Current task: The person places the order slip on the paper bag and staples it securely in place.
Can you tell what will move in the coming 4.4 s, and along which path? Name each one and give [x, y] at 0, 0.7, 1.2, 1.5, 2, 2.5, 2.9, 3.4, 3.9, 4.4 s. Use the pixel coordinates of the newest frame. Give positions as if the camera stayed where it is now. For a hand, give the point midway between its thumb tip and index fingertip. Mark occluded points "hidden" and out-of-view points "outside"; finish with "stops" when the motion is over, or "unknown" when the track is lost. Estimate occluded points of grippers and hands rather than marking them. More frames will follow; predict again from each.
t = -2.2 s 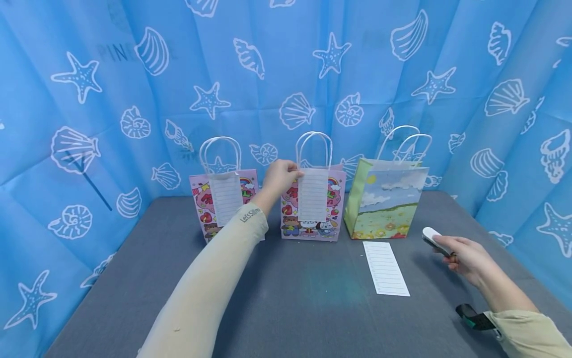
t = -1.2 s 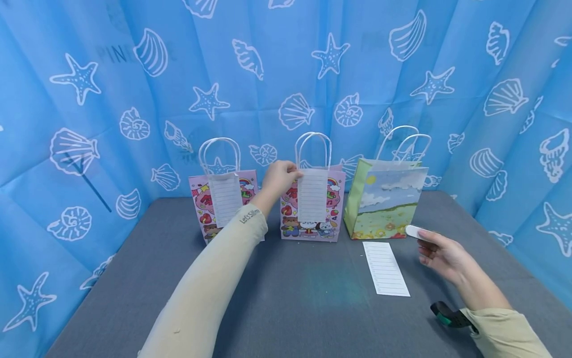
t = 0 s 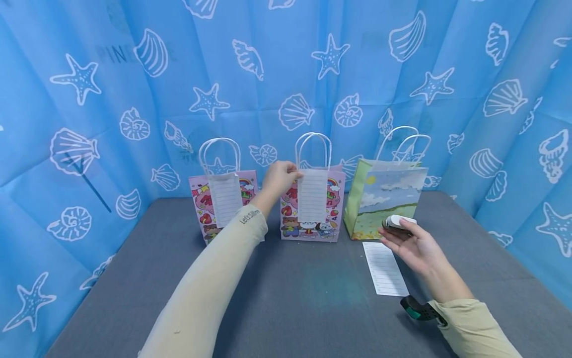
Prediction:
white and dark stapler: [399, 226] [386, 221] [376, 209] [371, 205] [365, 197] [354, 186] [341, 177] [327, 171] [319, 167] [313, 166]
right hand: [403, 219] [384, 215] [373, 206] [369, 201] [363, 194] [354, 184] [341, 176] [327, 173] [320, 170] [313, 170]

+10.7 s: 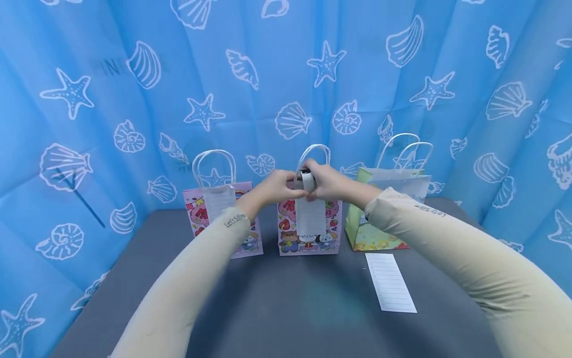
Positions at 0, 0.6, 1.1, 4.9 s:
white and dark stapler: [307, 181] [345, 167] [389, 191] [469, 272]
left hand: [311, 189] [298, 181] [296, 179] [295, 228]
right hand: [310, 185] [343, 168] [387, 187] [484, 244]

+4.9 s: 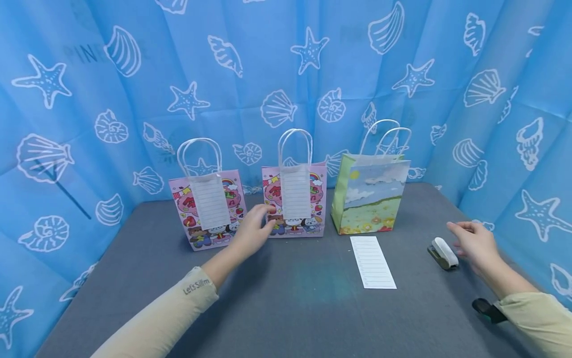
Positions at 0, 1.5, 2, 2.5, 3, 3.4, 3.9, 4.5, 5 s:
white lined order slip: [373, 262] [373, 262] [373, 262] [372, 261] [373, 261] [374, 262] [376, 263] [379, 247] [382, 226]
left hand: [282, 215] [348, 248] [360, 248] [361, 247] [362, 252] [369, 251] [368, 255] [372, 244] [372, 220]
right hand: [458, 225] [389, 240] [384, 245] [382, 247] [381, 250] [381, 254] [383, 246] [395, 226] [402, 207]

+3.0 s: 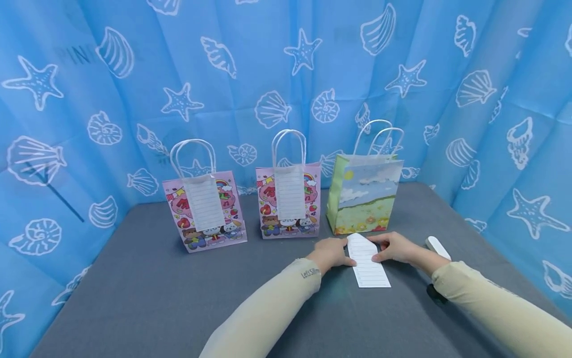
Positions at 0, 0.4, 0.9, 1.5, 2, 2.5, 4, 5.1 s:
white lined order slip: [367, 261] [369, 261] [370, 262] [373, 246] [376, 226] [376, 204] [370, 191] [370, 193]
left hand: [357, 251] [364, 251] [362, 255] [366, 243] [366, 220] [365, 188] [368, 169] [368, 168]
right hand: [375, 250] [375, 253] [378, 246] [389, 226] [396, 207] [398, 187] [387, 164] [400, 163]

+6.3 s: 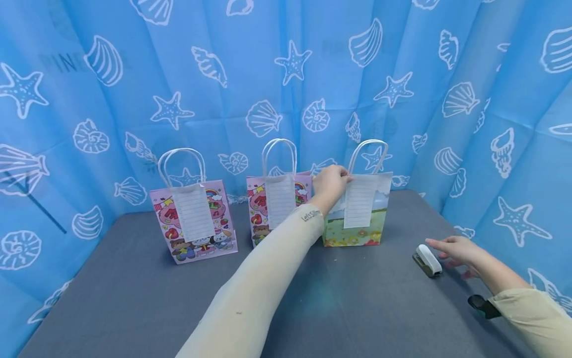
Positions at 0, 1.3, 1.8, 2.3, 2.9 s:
white and dark stapler: [427, 261] [426, 252] [428, 230] [422, 218] [415, 204]
right hand: [440, 248] [434, 258] [436, 228] unknown

